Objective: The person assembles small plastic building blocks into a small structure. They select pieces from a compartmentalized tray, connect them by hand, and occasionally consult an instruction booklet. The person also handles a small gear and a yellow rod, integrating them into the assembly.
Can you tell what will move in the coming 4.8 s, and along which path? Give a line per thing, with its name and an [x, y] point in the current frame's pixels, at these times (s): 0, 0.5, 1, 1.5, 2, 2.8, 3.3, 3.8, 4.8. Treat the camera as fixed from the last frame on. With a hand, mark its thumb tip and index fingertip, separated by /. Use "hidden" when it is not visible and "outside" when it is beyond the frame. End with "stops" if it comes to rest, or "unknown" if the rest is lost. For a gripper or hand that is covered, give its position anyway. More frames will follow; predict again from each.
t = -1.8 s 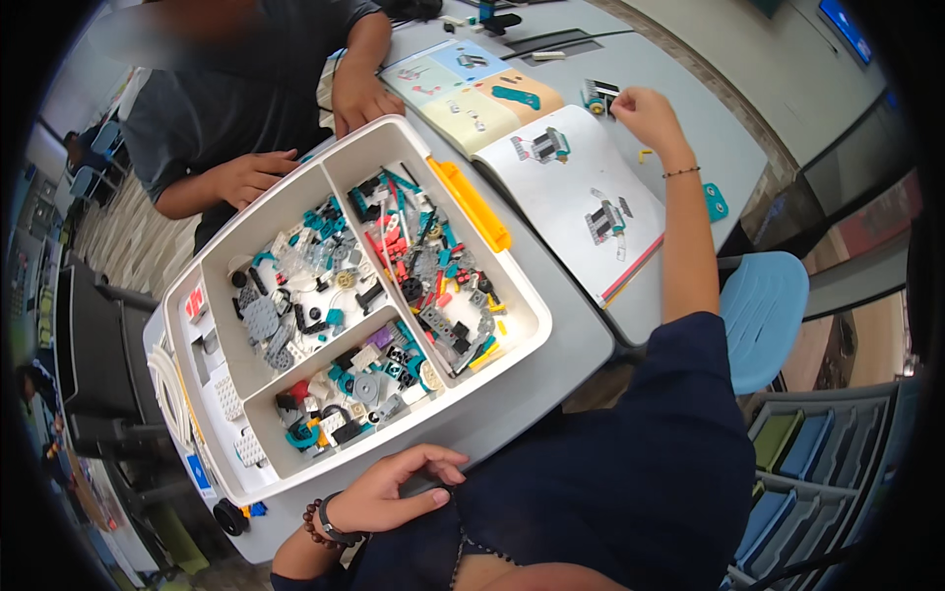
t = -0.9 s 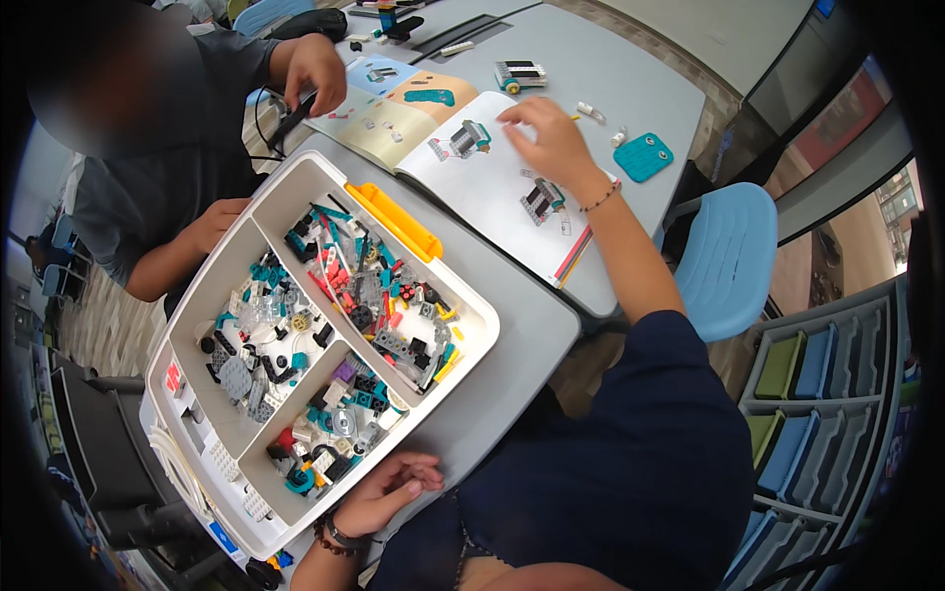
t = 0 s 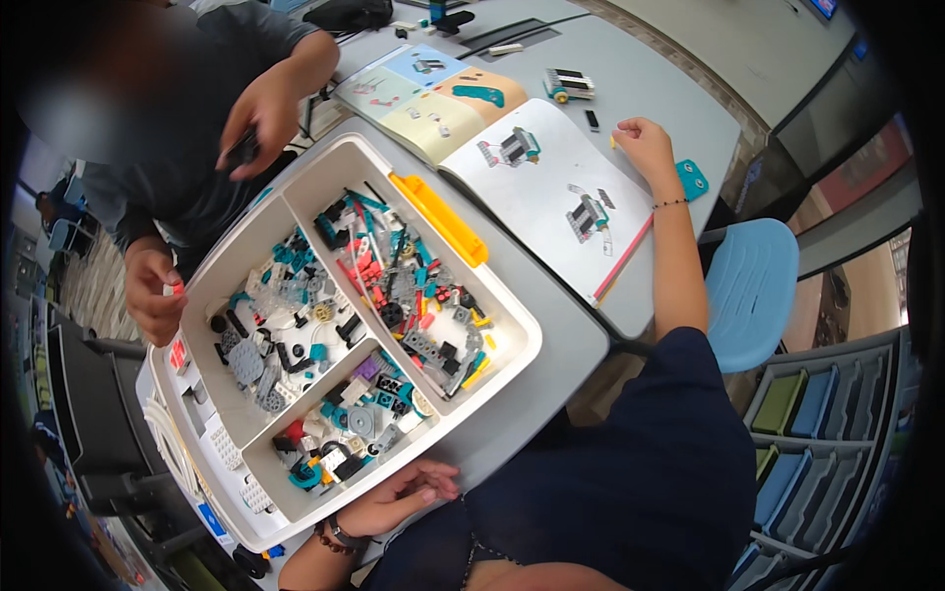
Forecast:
coral and white block assembly: [179, 356] [179, 356] [179, 356] [179, 356] [179, 356] [179, 356] [179, 356] [184, 345] [93, 393]
small white cylinder piece: [629, 127] [629, 127] [629, 127] [628, 125] [630, 127] hidden hidden hidden [600, 153]
left hand: [435, 495]/[455, 472] [440, 491]/[460, 471] [432, 494]/[448, 472] [431, 491]/[446, 468] [443, 488]/[464, 466] [447, 493]/[469, 472] [439, 528]/[459, 493] [183, 359]/[168, 334] [83, 413]/[94, 361]
right hand: [615, 134]/[623, 127] [616, 137]/[626, 135] [671, 120]/[672, 122] [632, 133]/[633, 128] [625, 137]/[630, 136] [608, 127]/[610, 114] [395, 100]/[388, 78] [388, 102]/[392, 85] [385, 109]/[388, 86]

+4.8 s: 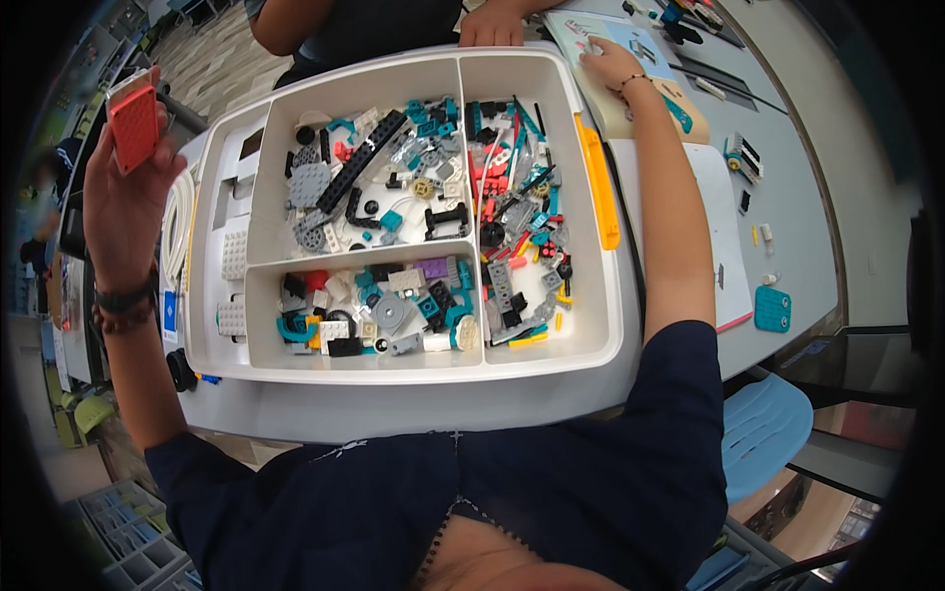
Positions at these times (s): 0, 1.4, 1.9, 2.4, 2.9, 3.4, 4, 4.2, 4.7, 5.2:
coral and white block assembly: [134, 124] [384, 290] [403, 278] [393, 261] [293, 231] [288, 230] [291, 231] [288, 232] [297, 229] [361, 251]
white antenna rod: [591, 49] [421, 209] [444, 210] [427, 175] [290, 125] [279, 134] [272, 130] [265, 126] [275, 130] [372, 163]
white antenna rod: hidden hidden hidden hidden hidden hidden hidden [520, 327] [507, 333] [436, 228]
left hand: [109, 138]/[157, 96] [339, 286]/[406, 216] [365, 279]/[417, 210] [351, 258]/[404, 198] [226, 217]/[292, 161] [219, 221]/[274, 164] [219, 225]/[270, 159] [216, 229]/[268, 159] [222, 221]/[277, 160] [306, 239]/[366, 185]
right hand: [580, 58]/[592, 42] [419, 225]/[421, 182] [431, 228]/[416, 192] [416, 201]/[397, 174] [577, 156]/[578, 148] [581, 253]/[551, 246] [583, 281]/[554, 292] [583, 270]/[554, 276] [537, 320]/[544, 311] [459, 242]/[472, 198]

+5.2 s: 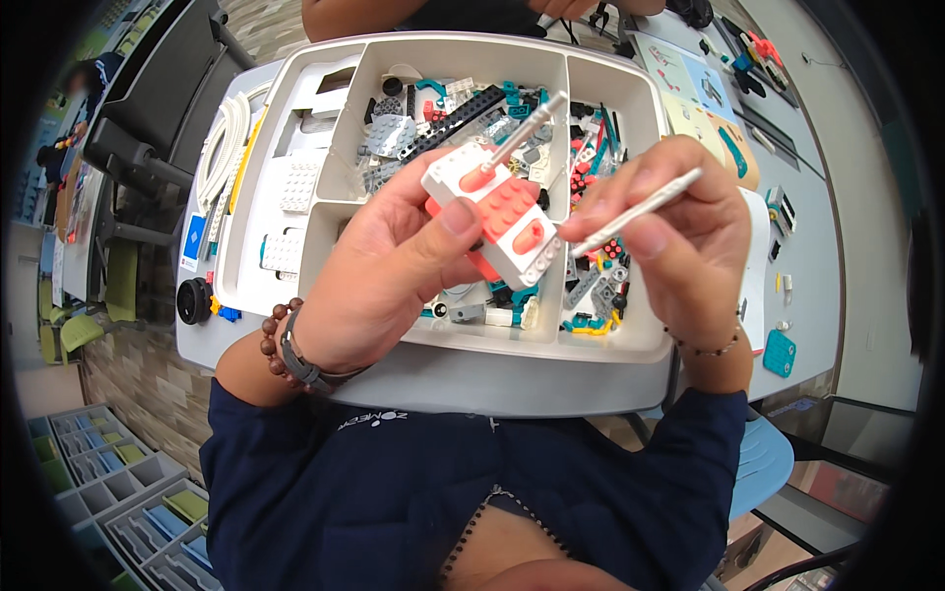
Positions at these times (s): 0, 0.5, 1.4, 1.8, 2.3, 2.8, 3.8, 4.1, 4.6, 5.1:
coral and white block assembly: [493, 213] [499, 223] [566, 175] [745, 87] [711, 99] [710, 100] [711, 102] [695, 89] [691, 83] [689, 84]
white antenna rod: [524, 131] [554, 158] [739, 88] [761, 82] [725, 84] [723, 84] [723, 86] [708, 74] [696, 62] [692, 63]
white antenna rod: [636, 211] [608, 220] [756, 111] [770, 100] [737, 100] [734, 101] [734, 102] [718, 88] [711, 77] [708, 77]
left hand: [466, 184]/[488, 150] [495, 231]/[496, 159] [452, 202]/[456, 118] unknown
right hand: [631, 228]/[635, 193] [589, 238]/[597, 199] [595, 210]/[593, 139] [746, 93]/[744, 97] [714, 109]/[721, 105] [712, 110]/[718, 105] [714, 111]/[719, 107] [705, 98]/[703, 98] [692, 90]/[699, 85] [691, 91]/[700, 85]

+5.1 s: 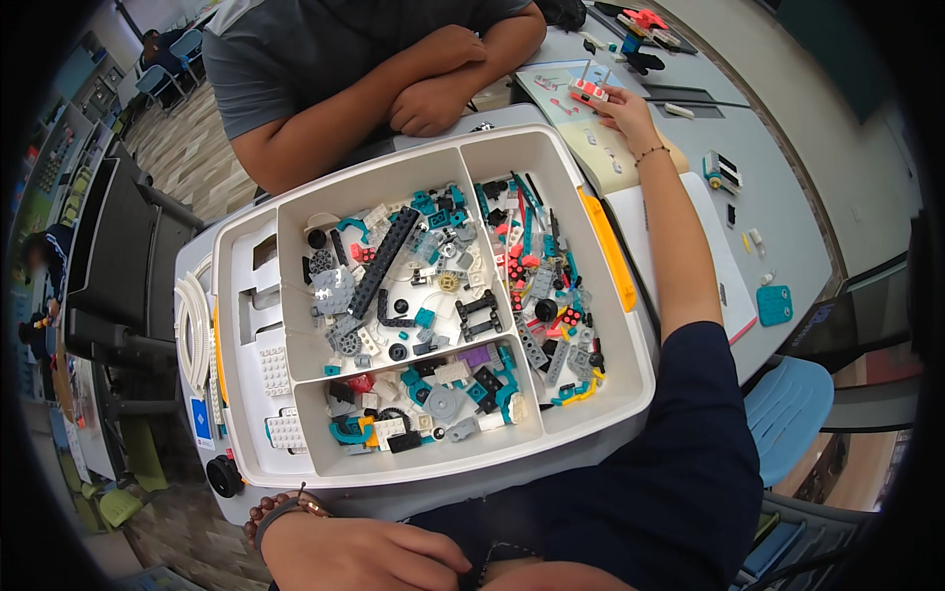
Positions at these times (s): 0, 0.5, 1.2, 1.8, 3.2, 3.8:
coral and white block assembly: [589, 95] [600, 90] [624, 101] [624, 101] [680, 119] [678, 129]
white antenna rod: [585, 71] [597, 68] hidden hidden [686, 102] [682, 107]
white antenna rod: [604, 78] [614, 77] hidden hidden [695, 110] [691, 117]
right hand: [594, 101]/[600, 89] [602, 98]/[612, 90] [583, 136]/[569, 119] [582, 125]/[574, 106] [673, 126]/[687, 133] [696, 138]/[708, 131]

